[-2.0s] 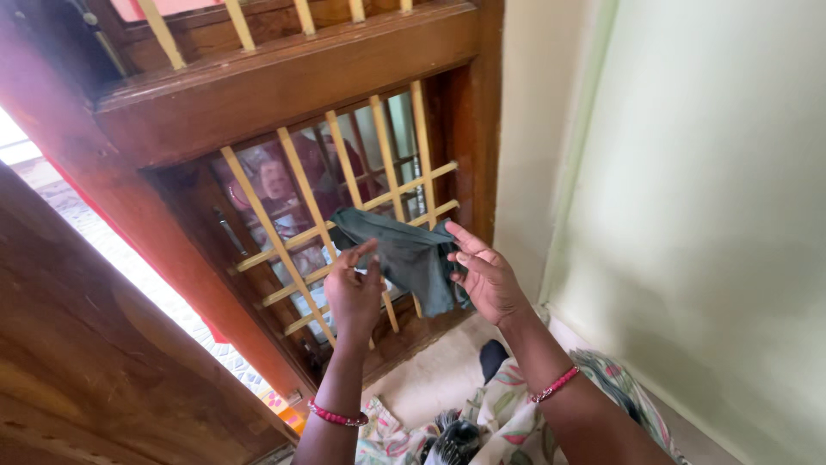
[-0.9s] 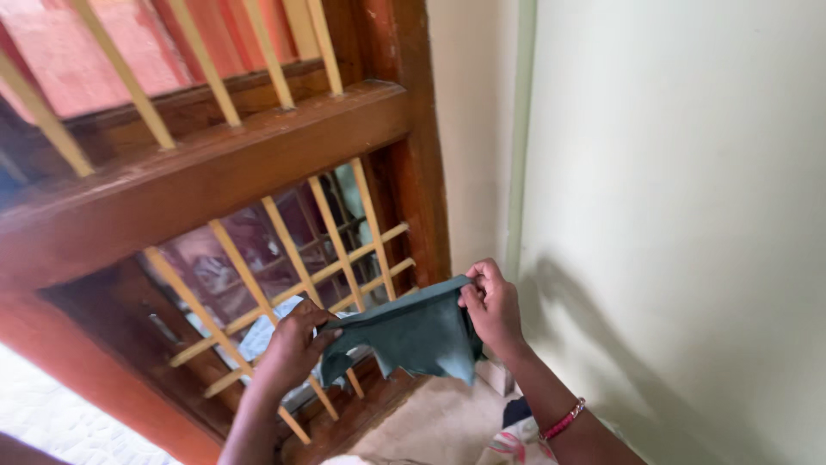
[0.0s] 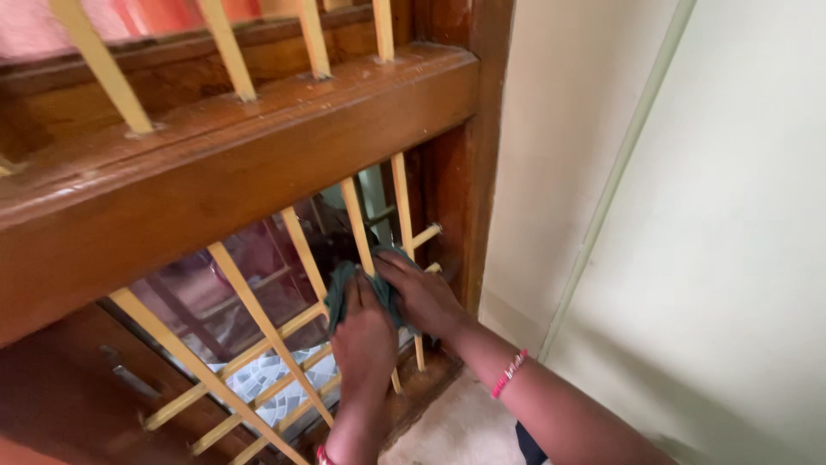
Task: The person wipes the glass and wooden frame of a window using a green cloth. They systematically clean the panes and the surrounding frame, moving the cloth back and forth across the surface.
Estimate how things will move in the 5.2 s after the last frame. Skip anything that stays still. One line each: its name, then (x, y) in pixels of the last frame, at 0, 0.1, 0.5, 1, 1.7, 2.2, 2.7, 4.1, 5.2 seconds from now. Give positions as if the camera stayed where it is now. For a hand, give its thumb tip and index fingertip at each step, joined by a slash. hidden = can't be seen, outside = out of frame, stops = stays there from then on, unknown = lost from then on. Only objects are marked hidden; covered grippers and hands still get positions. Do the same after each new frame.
left hand: (376, 303)/(360, 269) (379, 299)/(361, 267) (372, 334)/(354, 280) (355, 300)/(344, 262) (358, 307)/(347, 272) (372, 321)/(345, 277) (357, 299)/(349, 280) (366, 327)/(350, 280) (360, 309)/(350, 267)
right hand: (400, 298)/(375, 259) (388, 283)/(370, 261) (403, 304)/(377, 267) (384, 283)/(364, 255) (400, 288)/(380, 249) (387, 324)/(377, 265) (383, 301)/(370, 256) (394, 313)/(376, 267) (383, 315)/(373, 260)

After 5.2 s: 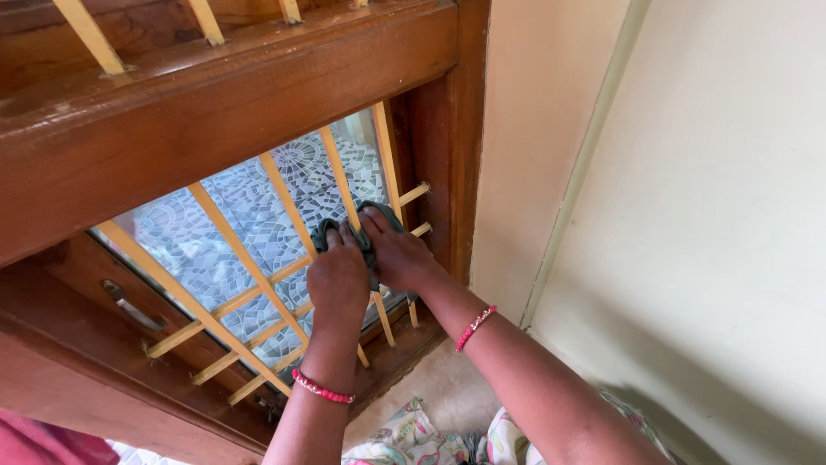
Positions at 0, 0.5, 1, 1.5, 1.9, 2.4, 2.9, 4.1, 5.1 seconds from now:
green cloth: (363, 243) (363, 245) (369, 251) (371, 264) (375, 258) (399, 219) stops
left hand: (348, 261)/(338, 220) (356, 266)/(339, 227) (346, 271)/(330, 227) (345, 262)/(334, 227) (347, 252)/(339, 237) (393, 224)/(381, 205) (392, 246)/(383, 208) (383, 239)/(373, 205) (383, 244)/(377, 199)
right hand: (371, 268)/(362, 214) (376, 271)/(363, 218) (397, 262)/(380, 206) (384, 245)/(364, 215) (409, 232)/(399, 217) (413, 229)/(394, 192) (417, 237)/(403, 192) (422, 235)/(408, 191) (418, 245)/(401, 196)

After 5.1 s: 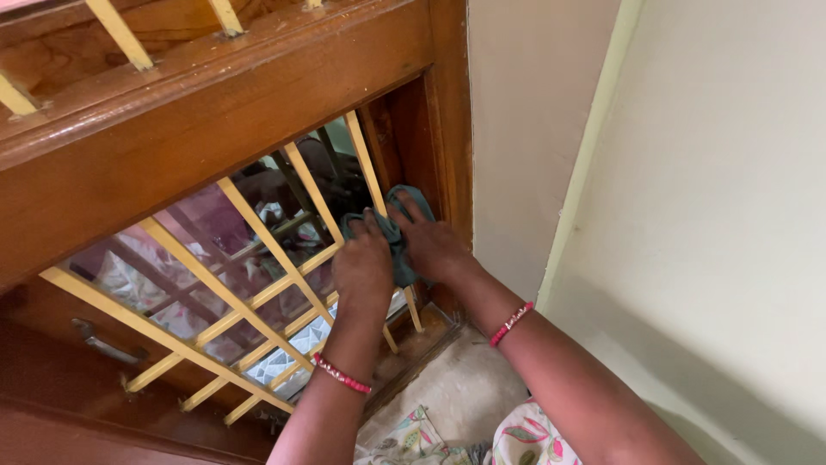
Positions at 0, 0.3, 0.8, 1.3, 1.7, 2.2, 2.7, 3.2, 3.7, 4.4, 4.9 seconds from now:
green cloth: (392, 234) (392, 240) (394, 235) (389, 234) (399, 250) (383, 243) (391, 247) (386, 247) (389, 240) stops
left hand: (372, 257)/(363, 209) (371, 265)/(363, 216) (375, 243)/(363, 208) (375, 249)/(359, 214) (375, 241)/(374, 242) (369, 267)/(350, 221) (370, 274)/(364, 219) (367, 277)/(362, 216) (369, 254)/(364, 209) (369, 252)/(361, 209) (362, 253)/(355, 223)
right hand: (409, 256)/(390, 204) (414, 257)/(390, 206) (401, 254)/(391, 201) (392, 244)/(391, 211) (391, 230)/(387, 218) (396, 261)/(387, 204) (396, 265)/(383, 210) (396, 271)/(388, 209) (393, 260)/(389, 207) (411, 250)/(389, 203) (414, 255)/(405, 202)

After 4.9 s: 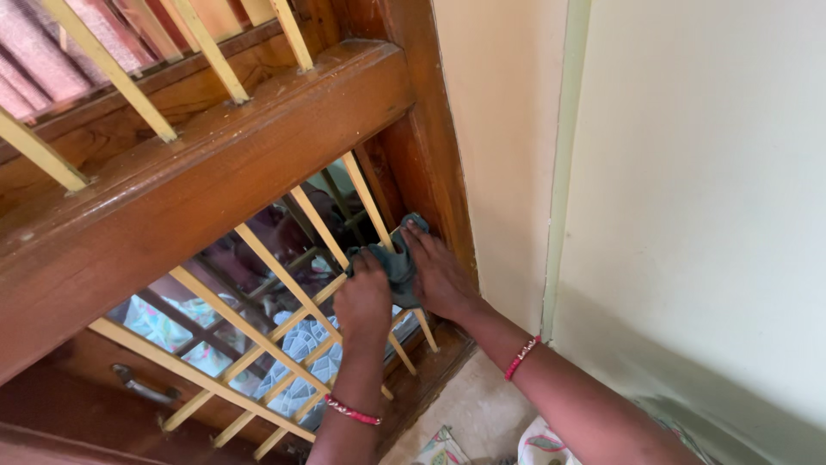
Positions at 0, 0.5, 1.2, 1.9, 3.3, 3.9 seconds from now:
green cloth: (398, 266) (387, 298) (356, 236) (380, 267) (353, 328) (375, 303)
left hand: (371, 278)/(361, 251) (352, 322)/(344, 314) (343, 289)/(338, 292) (379, 277)/(376, 274) (257, 332)/(256, 322) (292, 320)/(283, 313)
right hand: (418, 276)/(406, 228) (441, 268)/(433, 246) (354, 201)/(355, 165) (370, 222)/(362, 217) (430, 280)/(412, 271) (431, 237)/(427, 231)

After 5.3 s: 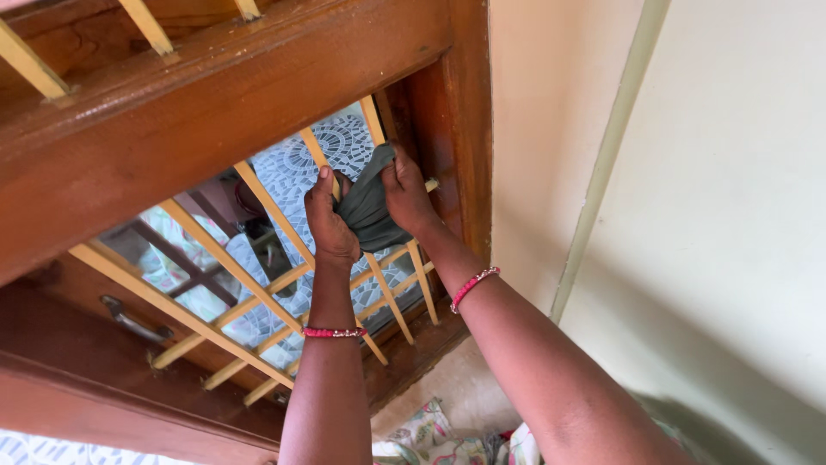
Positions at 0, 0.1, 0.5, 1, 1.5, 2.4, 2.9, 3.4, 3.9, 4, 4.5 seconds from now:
green cloth: (369, 207) (371, 209) (373, 213) (372, 211) (363, 180) (374, 201) (367, 190) (376, 211) (375, 194) (372, 192) (373, 208)
left hand: (321, 166)/(338, 195) (318, 168)/(340, 193) (310, 185)/(334, 191) (348, 233)/(329, 189) (328, 192)/(311, 155) (341, 173)/(359, 208) (339, 181)/(349, 220) (345, 212)/(349, 197) (317, 146)/(338, 178) (306, 149)/(323, 158) (339, 209)/(347, 200)
right hand: (386, 161)/(372, 154) (385, 161)/(372, 157) (386, 177)/(379, 158) (389, 180)/(384, 165) (377, 128)/(376, 109) (389, 159)/(377, 165) (365, 106)/(362, 77) (392, 174)/(379, 169) (394, 178)/(382, 161) (399, 184)/(382, 161) (387, 181)/(379, 175)

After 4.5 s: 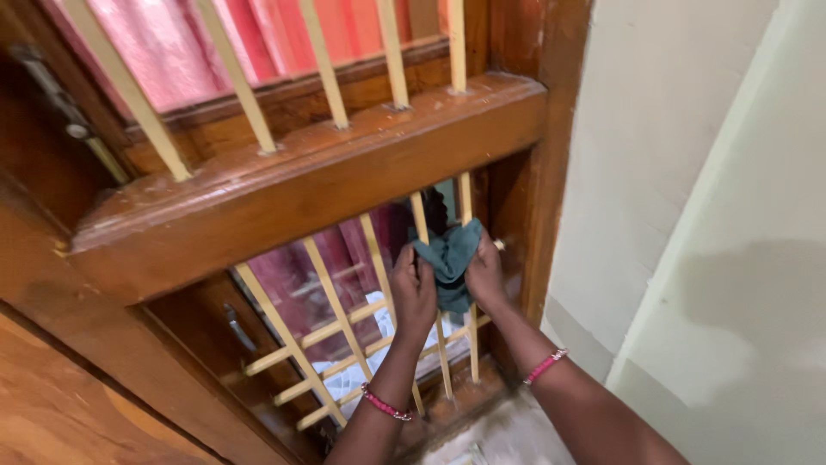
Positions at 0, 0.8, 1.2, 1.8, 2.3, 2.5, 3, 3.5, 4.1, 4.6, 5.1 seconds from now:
green cloth: (449, 261) (447, 225) (446, 253) (451, 247) (447, 236) (446, 238) (449, 259) (453, 240) (447, 230) (449, 248) (457, 264)
left hand: (424, 258)/(432, 251) (416, 201)/(418, 192) (414, 216)/(427, 240) (429, 224)/(434, 242) (414, 191)/(423, 185) (415, 197)/(427, 199) (420, 224)/(434, 250) (429, 236)/(436, 260) (420, 183)/(422, 171) (415, 209)/(433, 225) (415, 250)/(430, 257)
right hand: (462, 240)/(455, 233) (454, 192)/(446, 180) (458, 229)/(452, 221) (463, 222)/(454, 220) (451, 189)/(440, 192) (451, 207)/(445, 209) (456, 244)/(451, 238) (465, 197)/(463, 179) (467, 169)/(454, 159) (466, 205)/(457, 216) (495, 238)/(485, 230)

